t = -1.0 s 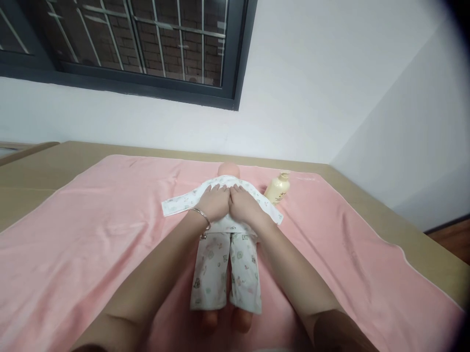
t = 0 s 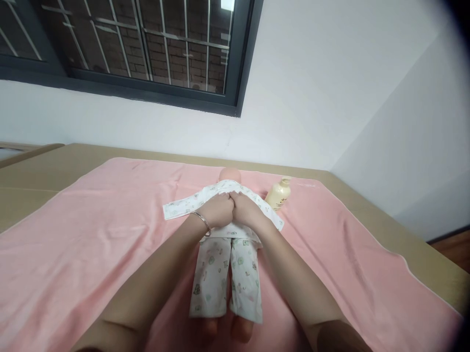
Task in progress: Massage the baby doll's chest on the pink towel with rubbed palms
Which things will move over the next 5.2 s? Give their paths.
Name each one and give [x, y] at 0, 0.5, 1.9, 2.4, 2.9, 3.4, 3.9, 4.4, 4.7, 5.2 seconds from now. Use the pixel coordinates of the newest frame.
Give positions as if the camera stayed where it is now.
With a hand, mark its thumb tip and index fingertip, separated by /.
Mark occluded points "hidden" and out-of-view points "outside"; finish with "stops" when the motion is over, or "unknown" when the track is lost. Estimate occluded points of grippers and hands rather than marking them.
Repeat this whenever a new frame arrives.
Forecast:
right hand: [230, 206]/[225, 194] [233, 193]/[234, 184] [231, 205]/[230, 193] [233, 198]/[236, 187] [234, 193]/[234, 185] [234, 203]/[232, 190] [236, 191]/[236, 186] [236, 193]/[238, 185] [236, 193]/[238, 185] [229, 195]/[231, 182]

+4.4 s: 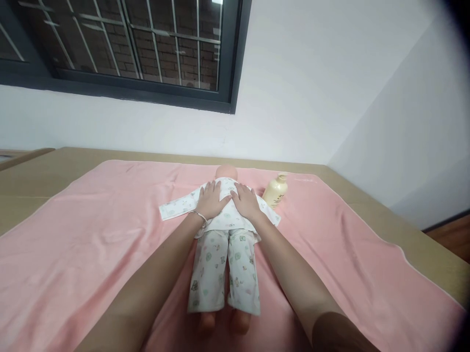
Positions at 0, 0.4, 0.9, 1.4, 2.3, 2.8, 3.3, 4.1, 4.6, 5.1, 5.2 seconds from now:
left hand: [230, 195]/[221, 182] [230, 196]/[220, 182] [219, 185]/[219, 181] [212, 181]/[212, 176] [234, 224]/[235, 215] [229, 222]/[235, 221] [228, 228]/[231, 231] [222, 238]/[227, 239] [231, 246]/[231, 247] [220, 200]/[219, 202] [216, 200]/[215, 202]
right hand: [232, 191]/[234, 184] [232, 191]/[235, 184] [225, 193]/[227, 180] [223, 197]/[221, 185] [244, 182]/[245, 172] [246, 179]/[244, 172] [245, 179]/[242, 173] [248, 178]/[244, 172] [250, 177]/[246, 172] [243, 197]/[238, 197] [244, 205]/[240, 202]

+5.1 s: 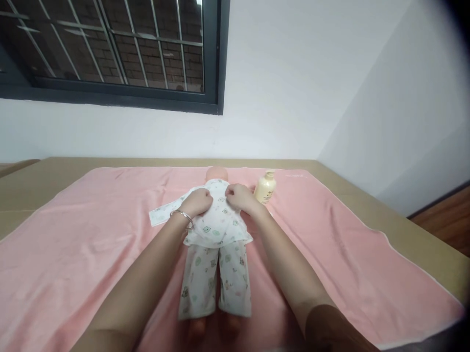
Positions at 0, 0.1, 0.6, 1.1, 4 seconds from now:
left hand: [211, 201]/[209, 204] [207, 202]/[205, 204] [226, 185]/[225, 187] [246, 165]/[257, 167] [238, 195]/[237, 169]
right hand: [233, 197]/[228, 198] [235, 205]/[230, 202] [229, 194]/[225, 192] [267, 177]/[263, 169] [233, 180]/[230, 158]

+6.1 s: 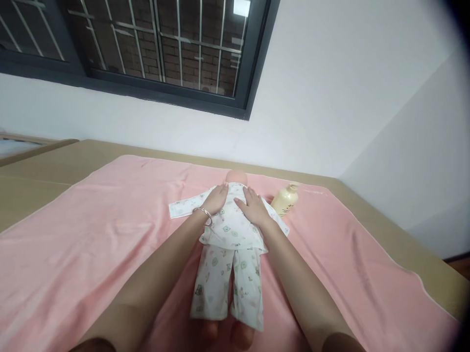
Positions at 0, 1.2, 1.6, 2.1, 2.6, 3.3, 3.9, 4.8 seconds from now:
left hand: [226, 182]/[229, 189] [230, 192]/[231, 191] [234, 201]/[235, 198] [234, 199]/[226, 189] [235, 200]/[233, 202] [233, 208]/[235, 199] [233, 205]/[234, 199] [235, 194]/[233, 188]
right hand: [234, 199]/[242, 189] [236, 198]/[244, 190] [239, 200]/[236, 194] [242, 196]/[242, 190] [242, 197]/[240, 204] [236, 207]/[235, 195] [238, 209]/[237, 195] [240, 196]/[241, 188]

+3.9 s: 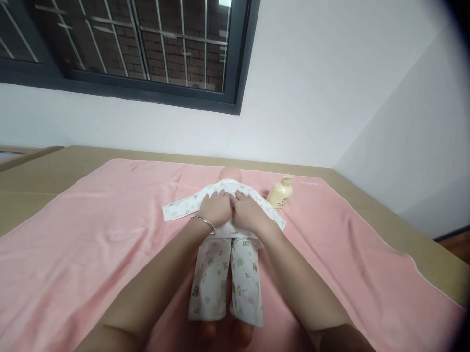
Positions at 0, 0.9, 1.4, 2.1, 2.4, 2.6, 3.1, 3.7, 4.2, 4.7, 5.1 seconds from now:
left hand: [228, 203]/[229, 197] [229, 192]/[227, 185] [227, 193]/[223, 184] [229, 199]/[227, 187] [230, 198]/[231, 188] [229, 194]/[223, 183] [228, 193]/[220, 183] [229, 199]/[226, 188] [228, 199]/[222, 187] [231, 198]/[226, 186] [232, 213]/[231, 194]
right hand: [233, 207]/[231, 193] [234, 193]/[235, 186] [230, 194]/[237, 184] [231, 197]/[234, 187] [233, 197]/[230, 190] [233, 194]/[236, 184] [231, 195]/[237, 184] [230, 200]/[236, 187] [232, 197]/[237, 186] [237, 191]/[235, 186] [236, 195]/[238, 186]

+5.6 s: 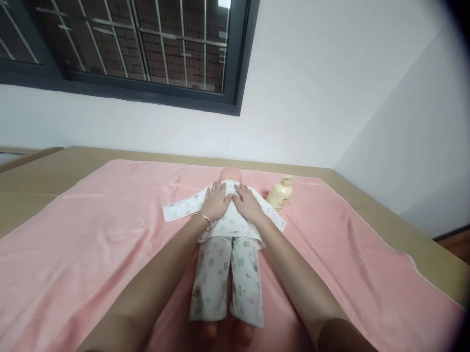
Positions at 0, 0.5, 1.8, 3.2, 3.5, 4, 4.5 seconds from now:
left hand: [231, 194]/[227, 184] [230, 194]/[226, 184] [230, 194]/[225, 184] [232, 198]/[225, 185] [226, 211]/[229, 204] [230, 196]/[223, 185] [230, 195]/[226, 186]
right hand: [234, 195]/[234, 186] [233, 195]/[236, 185] [233, 195]/[236, 186] [233, 193]/[239, 185] [233, 213]/[230, 203] [234, 194]/[239, 185] [235, 193]/[239, 185]

